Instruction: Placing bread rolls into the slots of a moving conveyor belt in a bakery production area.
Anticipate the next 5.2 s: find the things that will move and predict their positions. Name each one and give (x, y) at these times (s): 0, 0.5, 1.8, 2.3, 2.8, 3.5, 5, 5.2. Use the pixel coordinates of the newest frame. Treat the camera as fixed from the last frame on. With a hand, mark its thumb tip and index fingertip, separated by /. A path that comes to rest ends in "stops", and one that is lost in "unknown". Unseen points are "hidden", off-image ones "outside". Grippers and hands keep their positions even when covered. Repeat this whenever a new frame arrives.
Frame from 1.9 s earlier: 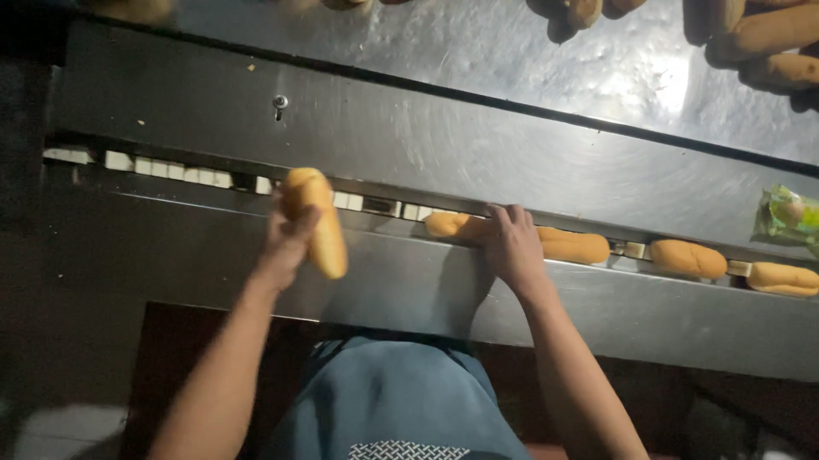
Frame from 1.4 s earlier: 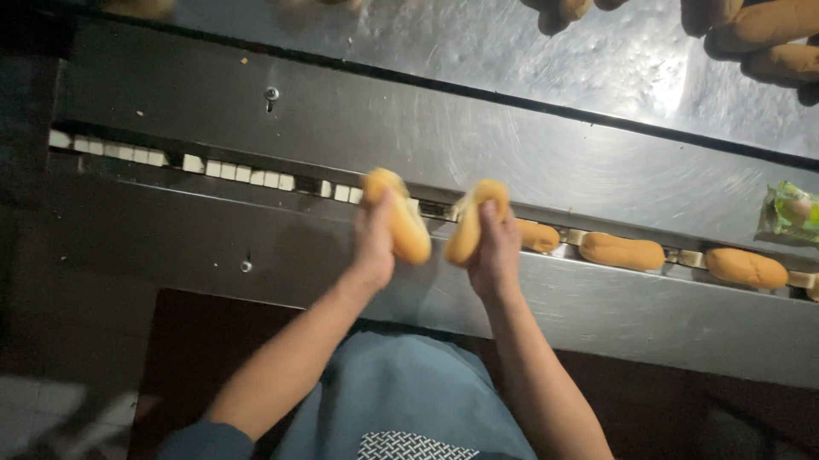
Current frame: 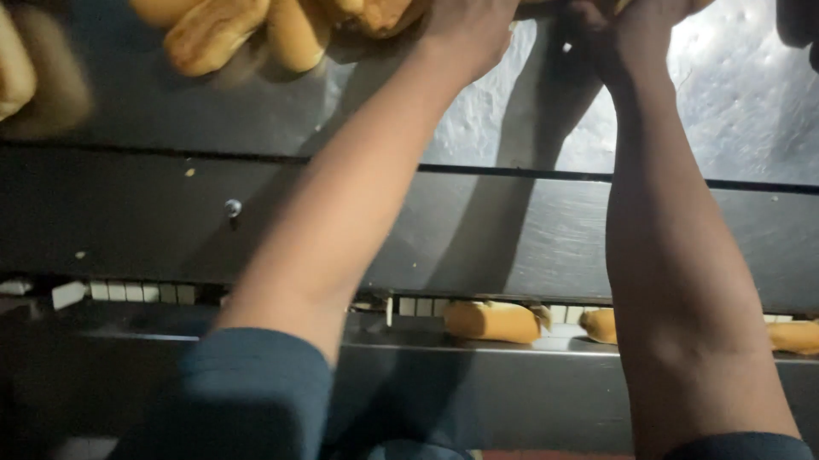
golden bread roll: hidden (607, 265) outside outside outside outside hidden hidden
golden bread roll: hidden (492, 236) outside outside outside outside hidden hidden
golden bread roll: hidden hidden (440, 231) (440, 231) (501, 317) outside stops
golden bread roll: hidden (407, 161) (407, 161) (407, 161) (395, 255) (464, 359) (728, 431) (728, 431)
golden bread roll: hidden (481, 265) (481, 265) (481, 265) (481, 265) (481, 265) (481, 432) outside
golden bread roll: hidden (451, 146) (451, 146) (451, 146) (451, 146) (451, 146) (375, 422) hidden
left hand: (480, 47)/(478, 6) (437, 182)/(441, 144) (496, 350)/(489, 312) (456, 245)/(440, 223) (400, 276)/(360, 218) (461, 312)/(448, 288) (388, 340)/(377, 300) (411, 220)/(376, 174)
right hand: outside (516, 233)/(541, 192) (630, 351)/(632, 329) (548, 299)/(542, 257) (548, 348)/(542, 320) (580, 327)/(581, 296) (492, 354)/(491, 318) (590, 275)/(609, 239)

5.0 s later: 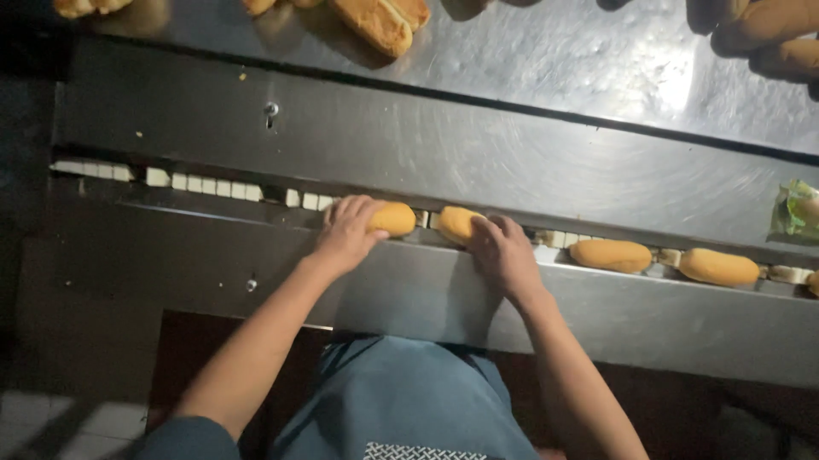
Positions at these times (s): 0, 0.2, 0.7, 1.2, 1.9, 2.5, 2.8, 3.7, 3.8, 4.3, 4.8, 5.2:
golden bread roll: (463, 226) (685, 6) (685, 6) (685, 6) (685, 6) (685, 6) (685, 6) hidden hidden hidden hidden hidden
golden bread roll: (388, 218) outside outside outside outside outside outside outside outside hidden hidden hidden
golden bread roll: hidden hidden hidden outside (598, 126) (728, 273) outside outside outside outside outside hidden
wide golden bread roll: hidden hidden hidden hidden (486, 181) (526, 280) (505, 303) (526, 229) (540, 234) outside stops
golden bread roll: hidden hidden hidden hidden (400, 135) (400, 135) (472, 233) (699, 282) outside stops
golden bread roll: hidden hidden hidden hidden (515, 214) (515, 214) (515, 214) (515, 214) (515, 214) (515, 214) (651, 247) (647, 266)
golden bread roll: hidden hidden hidden hidden hidden (531, 229) (531, 229) (531, 229) (531, 229) (511, 228) (601, 289) (668, 351)
golden bread roll: hidden hidden hidden hidden hidden (560, 260) (560, 260) (560, 260) (560, 260) (513, 237) (618, 269) (694, 345)
left hand: (390, 230)/(383, 202) (421, 109)/(400, 71) unknown
right hand: (473, 252)/(474, 217) (551, 171)/(566, 145) unknown

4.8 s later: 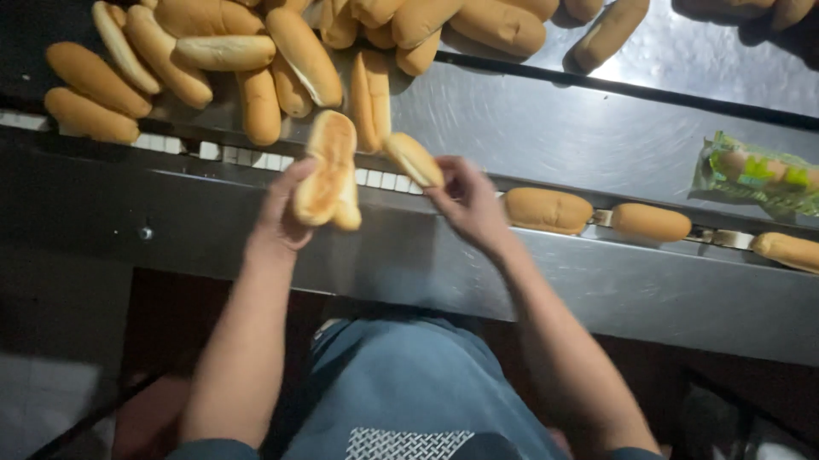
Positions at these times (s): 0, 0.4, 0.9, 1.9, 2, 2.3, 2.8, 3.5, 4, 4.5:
golden bread roll: (413, 160) (476, 201) (786, 227) (786, 227) (786, 227) (786, 227) (786, 227) hidden hidden hidden
golden bread roll: (346, 198) (351, 245) (487, 258) (567, 203) (587, 204) (685, 230) (685, 230) (685, 230) (685, 230) hidden
golden bread roll: (325, 166) (337, 227) (448, 244) (433, 219) (419, 227) (377, 255) (383, 254) (438, 260) (515, 212) (614, 167)
golden bread roll: (258, 105) (258, 105) (258, 105) (258, 105) (258, 105) (489, 189) (547, 214) stops
golden bread roll: (99, 79) (99, 79) (99, 79) (99, 79) (99, 79) (99, 79) (99, 79) (522, 210) (601, 193) (813, 168)
golden bread roll: (91, 116) (91, 116) (91, 116) (91, 116) (91, 116) (91, 116) (398, 206) (482, 238) (547, 166) (774, 134)
left hand: (312, 163)/(330, 151) (280, 210)/(303, 184) (436, 219)/(403, 196) (336, 196)/(332, 186) (326, 202)/(318, 188) (279, 207)/(296, 204) (368, 194)/(349, 204) (439, 232)/(429, 210) (433, 187)/(411, 182) (419, 180)/(401, 175)
right hand: (427, 191)/(437, 164) (479, 221)/(483, 195) (438, 247)/(449, 205) (525, 226)/(526, 190) (534, 218)/(533, 175) (486, 216)/(490, 183) (434, 216)/(434, 190) (495, 200)/(507, 185) (554, 227)/(552, 191) (459, 216)/(467, 179)

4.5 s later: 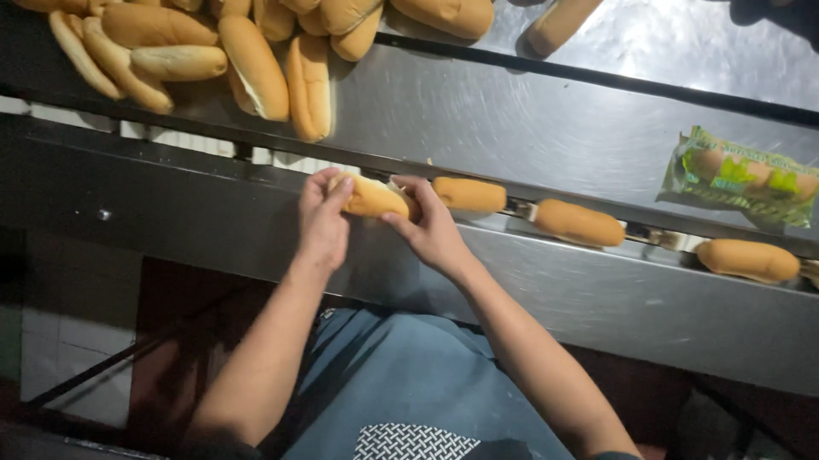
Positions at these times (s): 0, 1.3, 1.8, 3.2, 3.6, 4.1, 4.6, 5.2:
golden bread roll: (374, 198) (428, 222) (428, 222) (428, 222) hidden hidden hidden hidden
golden bread roll: (310, 86) (436, 135) (433, 196) (593, 233) (593, 233) hidden hidden hidden
golden bread roll: hidden (194, 108) (304, 166) (404, 198) (404, 198) (404, 198) (404, 198) hidden
golden bread roll: hidden hidden hidden (262, 189) (240, 163) stops
golden bread roll: hidden (252, 67) (252, 67) (175, 167) (250, 165) stops
golden bread roll: hidden hidden hidden (390, 28) (390, 28) (377, 92) (260, 171) (282, 188)
golden bread roll: (178, 61) (178, 61) (178, 61) (178, 61) (178, 61) (133, 104) (149, 145) (266, 181)
golden bread roll: hidden (153, 34) (153, 34) (153, 34) (153, 34) (153, 34) (153, 34) (172, 34)
left hand: (349, 176)/(334, 170) (237, 145)/(239, 123) (308, 188)/(336, 181) (224, 181)/(235, 158) (237, 120)/(216, 89) (134, 96)/(98, 82) (171, 139)/(137, 119) (191, 66)/(152, 11)
right hand: (383, 217)/(395, 177) (449, 165)/(465, 124) (470, 219)/(461, 193) (406, 215)/(395, 185) (397, 112)/(419, 69) (388, 126)/(398, 95) (316, 191)/(311, 161) (238, 104)/(247, 53)

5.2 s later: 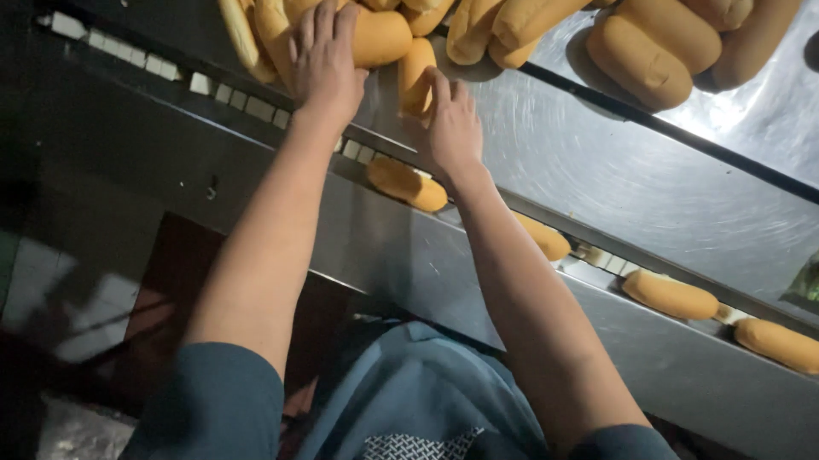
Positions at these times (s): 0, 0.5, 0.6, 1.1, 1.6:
golden bread roll: (417, 79) (444, 177) (408, 180) (420, 188) (583, 254)
golden bread roll: (367, 38) (259, 161) (247, 153) (314, 144) (494, 215)
golden bread roll: (639, 61) (639, 61) (639, 61) (639, 61) (623, 44)
left hand: (362, 70)/(354, 10) (274, 187)/(240, 149) (254, 177)/(232, 134) (296, 153)/(310, 126) (330, 62)/(263, 18)
right hand: (402, 120)/(430, 72) (461, 215)/(460, 170) (429, 209)/(418, 172) (433, 223)/(427, 188) (586, 59)/(638, 16)

